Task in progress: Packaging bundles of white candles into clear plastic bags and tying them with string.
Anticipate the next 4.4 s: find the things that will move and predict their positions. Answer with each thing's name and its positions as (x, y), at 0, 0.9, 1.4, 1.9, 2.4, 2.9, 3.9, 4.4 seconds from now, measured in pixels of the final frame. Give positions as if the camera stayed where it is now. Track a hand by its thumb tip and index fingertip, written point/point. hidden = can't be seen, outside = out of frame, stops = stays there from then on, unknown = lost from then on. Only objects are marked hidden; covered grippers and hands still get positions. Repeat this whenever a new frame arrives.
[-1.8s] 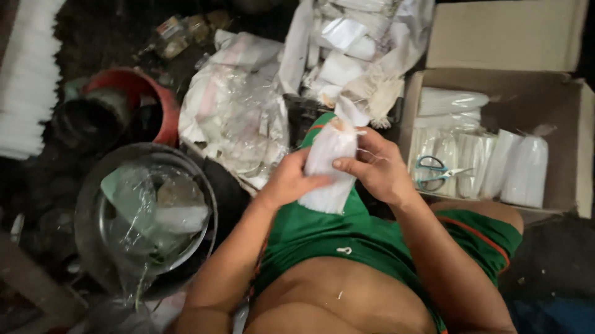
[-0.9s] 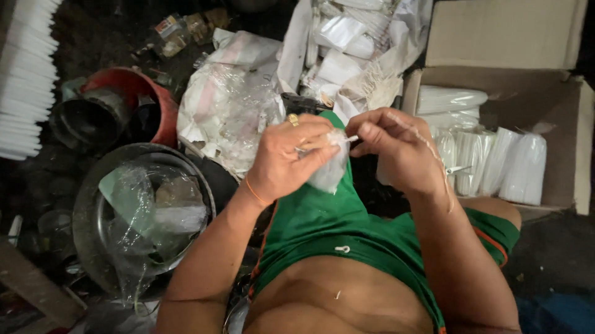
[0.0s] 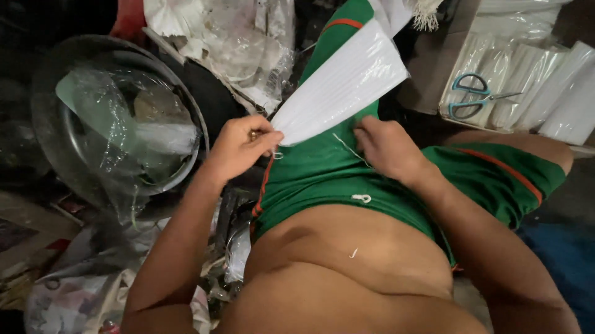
bagged bundle of white candles: (342, 85) (345, 84) (346, 95) (340, 119) (350, 108) (344, 137) (347, 134) (353, 129)
short piece of white string: (350, 148) (296, 148) (288, 130) (288, 121) (302, 132) (300, 129) (327, 124) (345, 123)
left hand: (278, 136)/(275, 134) (304, 131)/(297, 146) (305, 149)/(306, 152) (292, 137)/(272, 148) (313, 138)/(310, 143) (297, 151)/(290, 164) (343, 98)/(332, 103) (355, 122)/(369, 111)
right hand: (356, 132)/(363, 138) (319, 147)/(327, 162) (317, 124)/(321, 128) (273, 113)/(274, 115) (325, 148)/(315, 150) (294, 140)/(279, 143) (375, 90)/(373, 89) (383, 85)/(382, 83)

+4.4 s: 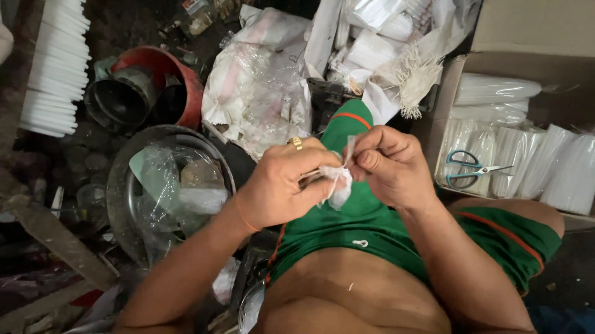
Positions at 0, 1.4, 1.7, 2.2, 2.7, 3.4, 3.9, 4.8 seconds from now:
bagged bundle of white candles: (337, 186) (348, 180) (334, 176) (330, 182) (343, 163) (352, 179) (350, 170) (442, 154)
short piece of white string: (332, 181) (353, 152) (328, 167) (340, 161) (359, 172) (365, 174) hidden hidden
left hand: (335, 179)/(343, 171) (352, 162)/(358, 165) (313, 136)/(314, 138) (333, 161)/(338, 161) (351, 169)/(357, 174) (352, 176)/(363, 177) (345, 167)/(337, 150) (378, 144)/(371, 118)
right hand: (358, 157)/(360, 156) (370, 162)/(361, 165) (348, 178)/(349, 179) (342, 184)/(338, 181) (364, 169)/(363, 174) (376, 173)/(366, 184) (332, 198)/(367, 148) (451, 177)/(464, 167)

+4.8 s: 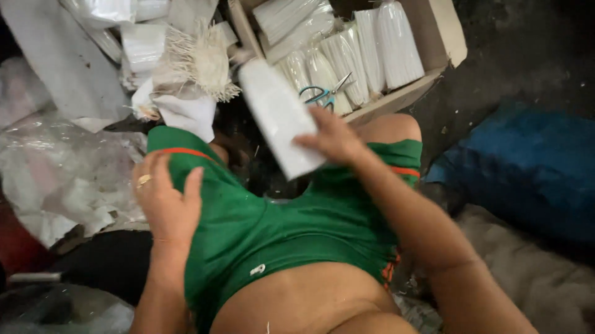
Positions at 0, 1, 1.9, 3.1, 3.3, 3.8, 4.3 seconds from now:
bagged bundle of white candles: (279, 116) (364, 62) stops
bundle of white candles with orange tie: (144, 45) (144, 45) (162, 48) (172, 237) (126, 310) (127, 280) (58, 320)
blue-handled scissors: (327, 95) (327, 95) (327, 95) (327, 95) (327, 95) (325, 101) (307, 96)
crumpled clear plastic wrapper: (144, 45) (144, 45) (163, 49) (172, 231) (121, 310) (112, 290) (63, 317)
left hand: (200, 168)/(168, 153) (197, 167)/(157, 152) (145, 44)/(133, 62) (168, 295)/(136, 244) (179, 295)/(142, 246) (151, 302)/(134, 256) (115, 295)/(87, 265)
right hand: (294, 140)/(302, 117) (287, 167)/(281, 152) (283, 131)/(285, 130) (177, 244)/(173, 184) (164, 309)/(116, 261) (306, 103)/(337, 98) (309, 104)/(308, 94)

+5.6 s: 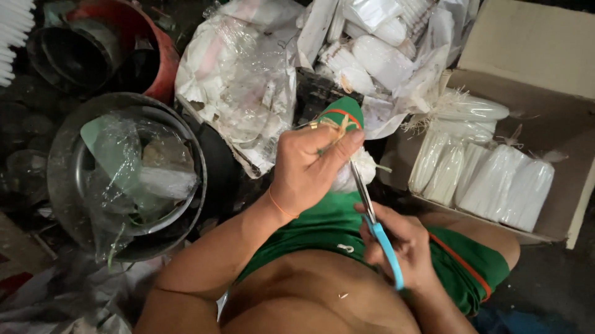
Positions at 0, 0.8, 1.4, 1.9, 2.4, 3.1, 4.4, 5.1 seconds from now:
bundle of white candles with orange tie: (351, 167) (346, 152) (355, 157) (355, 155) (357, 157) (360, 152) (346, 146) (357, 153)
blue-handled scissors: (374, 225) (369, 203) (385, 194) (385, 196) (380, 195) (379, 185) (459, 185) (450, 193)
crumpled clear plastic wrapper: (351, 167) (344, 154) (355, 159) (354, 158) (357, 162) (359, 159) (305, 137) (352, 154)
left hand: (358, 135)/(318, 162) (349, 171)/(346, 144) (353, 150)/(362, 139) (353, 146)/(356, 145) (357, 129)/(341, 150) (358, 132)/(334, 152) (345, 154)/(341, 115) (361, 172)/(364, 131)
right hand: (367, 248)/(359, 208) (366, 217)/(359, 191) (371, 213)/(390, 180) (378, 228)/(381, 187) (383, 228)/(377, 184) (361, 222)/(386, 180) (457, 180)/(469, 185) (454, 189)/(461, 189)

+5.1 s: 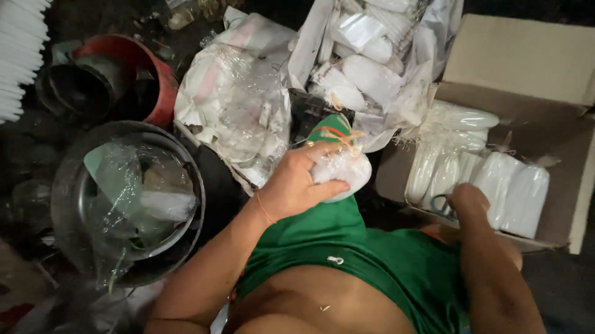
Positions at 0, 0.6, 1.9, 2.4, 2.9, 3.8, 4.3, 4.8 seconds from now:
bundle of white candles with orange tie: (341, 170) (348, 175) hidden hidden (448, 125) (457, 183) (451, 175) (466, 154)
blue-handled scissors: (444, 202) (432, 195) stops
crumpled clear plastic wrapper: (339, 170) (349, 174) (359, 158) (155, 138) (164, 178) stops
flat clear plastic bag: hidden hidden hidden hidden hidden hidden (364, 32) (351, 35)
left hand: (346, 187)/(347, 148) (349, 196)/(348, 154) (337, 182)/(329, 147) (153, 145)/(140, 142) (317, 182)/(314, 161) (475, 202)/(444, 161) (357, 56)/(361, 59) (336, 61)/(344, 58)
right hand: (448, 198)/(455, 198) (387, 161)/(382, 170) unknown

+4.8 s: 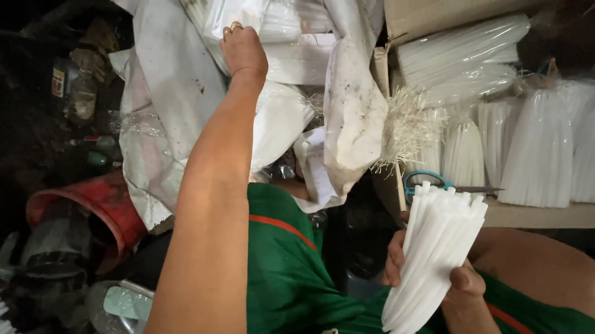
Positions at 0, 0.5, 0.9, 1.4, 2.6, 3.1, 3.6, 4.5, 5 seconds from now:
bundle of white candles with orange tie: (432, 255) (427, 263) (432, 298) outside outside outside outside outside outside
flat clear plastic bag: (237, 17) (241, 13) (187, 80) outside outside outside outside outside outside
left hand: (246, 57)/(253, 45) (234, 20)/(235, 34) (184, 73)/(186, 56) outside outside/(393, 326) (324, 286)/(320, 304) outside outside outside
right hand: (458, 278)/(404, 217) (449, 284)/(398, 222) (463, 316)/(400, 266) outside outside outside outside outside outside

